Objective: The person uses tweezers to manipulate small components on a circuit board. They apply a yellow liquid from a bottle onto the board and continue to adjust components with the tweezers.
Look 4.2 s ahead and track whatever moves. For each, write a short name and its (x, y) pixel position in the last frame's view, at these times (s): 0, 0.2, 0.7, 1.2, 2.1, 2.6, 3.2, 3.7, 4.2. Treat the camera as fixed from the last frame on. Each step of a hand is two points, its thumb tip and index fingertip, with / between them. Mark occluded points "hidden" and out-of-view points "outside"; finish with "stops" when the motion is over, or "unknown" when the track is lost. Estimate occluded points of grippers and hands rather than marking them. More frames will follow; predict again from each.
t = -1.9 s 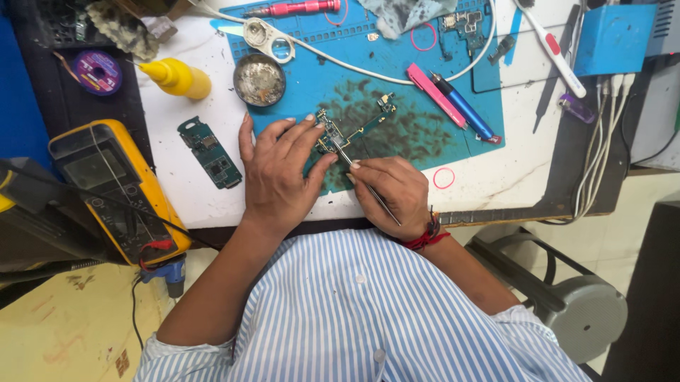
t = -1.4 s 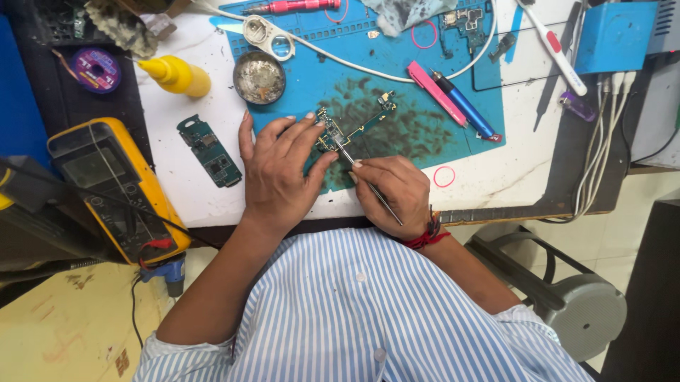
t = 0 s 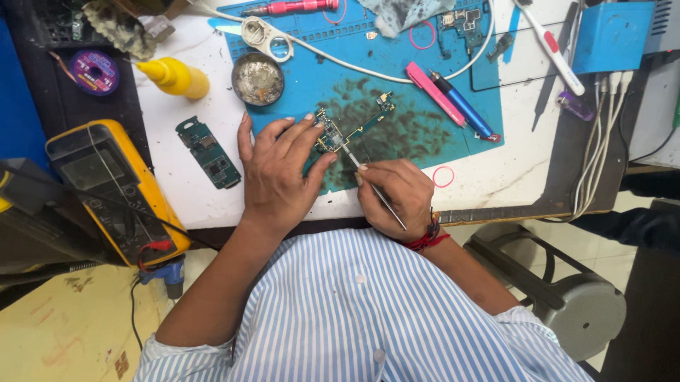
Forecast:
metal tweezers: (373, 186) (368, 187) (373, 179) (367, 181) (368, 178) (366, 181) (362, 176) stops
right hand: (362, 177)/(363, 170) (361, 182)/(359, 173) (363, 172)/(365, 166) (359, 177)/(357, 166) (359, 176)/(357, 165) (357, 179)/(354, 167) (355, 175)/(353, 165) (355, 173)/(353, 160) (353, 171)/(351, 158)

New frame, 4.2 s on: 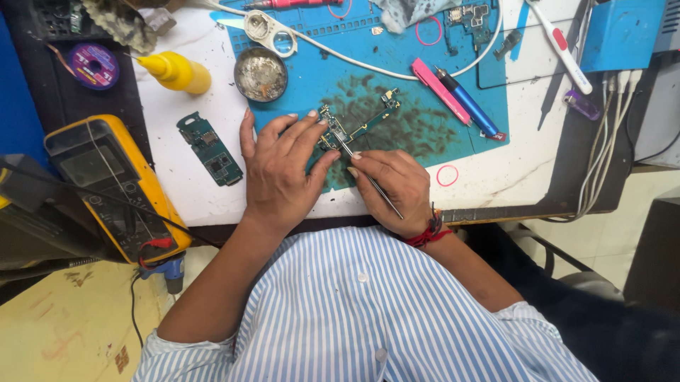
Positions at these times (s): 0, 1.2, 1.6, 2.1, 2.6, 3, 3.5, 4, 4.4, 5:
metal tweezers: (369, 177) (409, 179) (423, 99) stops
white and red toothbrush: (558, 39) (558, 39) (558, 39) (551, 17) (369, 152) (374, 149) (373, 151) (367, 154) (362, 158) (495, 111)
right hand: (357, 171)/(355, 158) (384, 150)/(390, 139) (392, 129)/(445, 72) (550, 23)/(564, 17) (385, 156)/(369, 142) (390, 155)/(368, 139) (394, 156)/(371, 141) (387, 155)/(370, 143) (379, 156)/(359, 141) (496, 105)/(495, 95)

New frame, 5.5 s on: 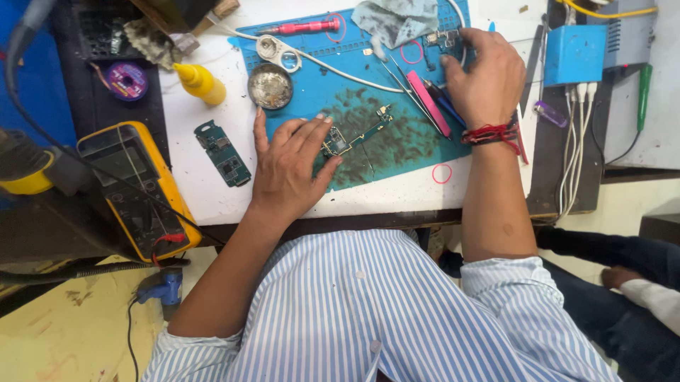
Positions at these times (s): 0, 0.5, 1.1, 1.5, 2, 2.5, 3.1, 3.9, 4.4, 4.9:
metal tweezers: (409, 91) (409, 91) (409, 91) (409, 91) (409, 91) (409, 91) (409, 91) (399, 94) (430, 101) (417, 82)
L-shaped circuit board with silver chips: (339, 139) (337, 138) (332, 135) (337, 134) (329, 76) (320, 72) stops
U-shaped circuit board with shield frames: (445, 40) (474, 30) (429, 95) (396, 129) (394, 140) (375, 131) stops
left hand: (337, 159)/(327, 119) (335, 158)/(326, 125) (336, 156)/(323, 121) (342, 154)/(325, 128) (340, 100)/(325, 56) (326, 158)/(321, 130) (326, 167)/(318, 140) (328, 181)/(325, 176) stops
right hand: (448, 59)/(463, 37) (482, 47)/(487, 33) (442, 112)/(454, 78) (410, 148)/(418, 112) (406, 160)/(414, 125) (397, 141)/(400, 109) (403, 139)/(406, 126) (415, 122)/(430, 126) (422, 99)/(428, 92) (405, 77)/(412, 66)

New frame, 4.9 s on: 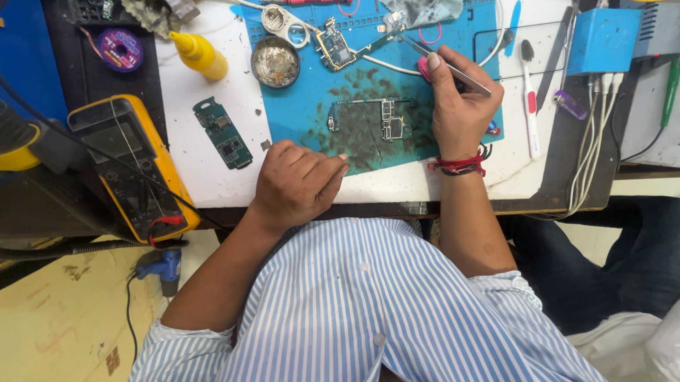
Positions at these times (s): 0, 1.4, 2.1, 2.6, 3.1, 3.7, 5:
metal tweezers: (450, 68) (394, 147) (386, 146) (385, 145) (365, 170) (364, 164) (352, 168)
yellow squeeze bottle: (202, 56) (274, 94) (284, 103) (283, 104) (206, 72) (196, 72) (196, 72)
left hand: (344, 167)/(341, 161) (271, 105)/(262, 77) (264, 99)/(274, 90) (265, 100)/(277, 90) (228, 77)/(189, 46) (304, 151)/(284, 124) (323, 142)/(320, 93)
right hand: (432, 61)/(439, 48) (381, 146)/(383, 133) (373, 144)/(374, 132) (371, 143)/(374, 132) (357, 161)/(353, 152) (356, 161)/(355, 152) (355, 173)/(357, 157)

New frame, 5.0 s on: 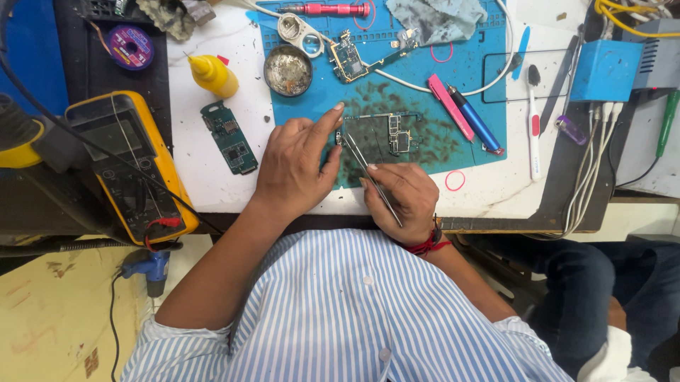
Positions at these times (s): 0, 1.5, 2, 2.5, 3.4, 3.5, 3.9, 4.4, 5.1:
metal tweezers: (374, 180) (365, 181) (363, 181) (363, 182) (367, 179) (369, 177) (371, 168) (372, 165) (373, 161)
left hand: (338, 152)/(340, 104) (330, 150)/(340, 110) (330, 149)/(342, 110) (330, 150)/(342, 111) (325, 154)/(336, 140) (323, 155)/(338, 141) (328, 156)/(339, 143) (332, 157)/(341, 148) (334, 157)/(342, 148)
right hand: (368, 185)/(371, 169) (363, 189)/(362, 175) (362, 191)/(360, 178) (361, 190)/(360, 177) (362, 184)/(360, 169) (362, 180)/(360, 166) (364, 173)/(365, 158) (365, 167)/(366, 152) (367, 165)/(366, 151)

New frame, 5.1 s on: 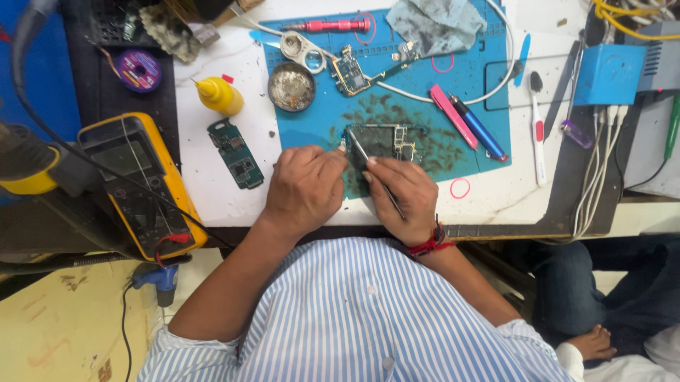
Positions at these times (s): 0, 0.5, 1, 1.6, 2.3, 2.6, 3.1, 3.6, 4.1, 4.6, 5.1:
metal tweezers: (375, 172) (374, 173) (379, 166) (366, 167) (376, 167) (370, 170) (369, 175) (369, 190) (372, 193) (373, 193) (380, 191)
left hand: (335, 169)/(343, 161) (335, 168)/(344, 158) (336, 168)/(344, 160) (335, 171)/(345, 158) (336, 171)/(343, 157) (334, 171)/(342, 159) (335, 172)/(343, 162) (329, 169)/(340, 157) (323, 164)/(336, 153) stops
right hand: (369, 176)/(368, 163) (368, 177)/(367, 162) (372, 174)/(373, 159) (367, 177)/(366, 159) (370, 174)/(370, 157) (365, 177)/(362, 160) (366, 180)/(365, 165) (367, 195)/(364, 183) (367, 197)/(366, 184) (368, 198)/(366, 185) (374, 193)/(374, 182)

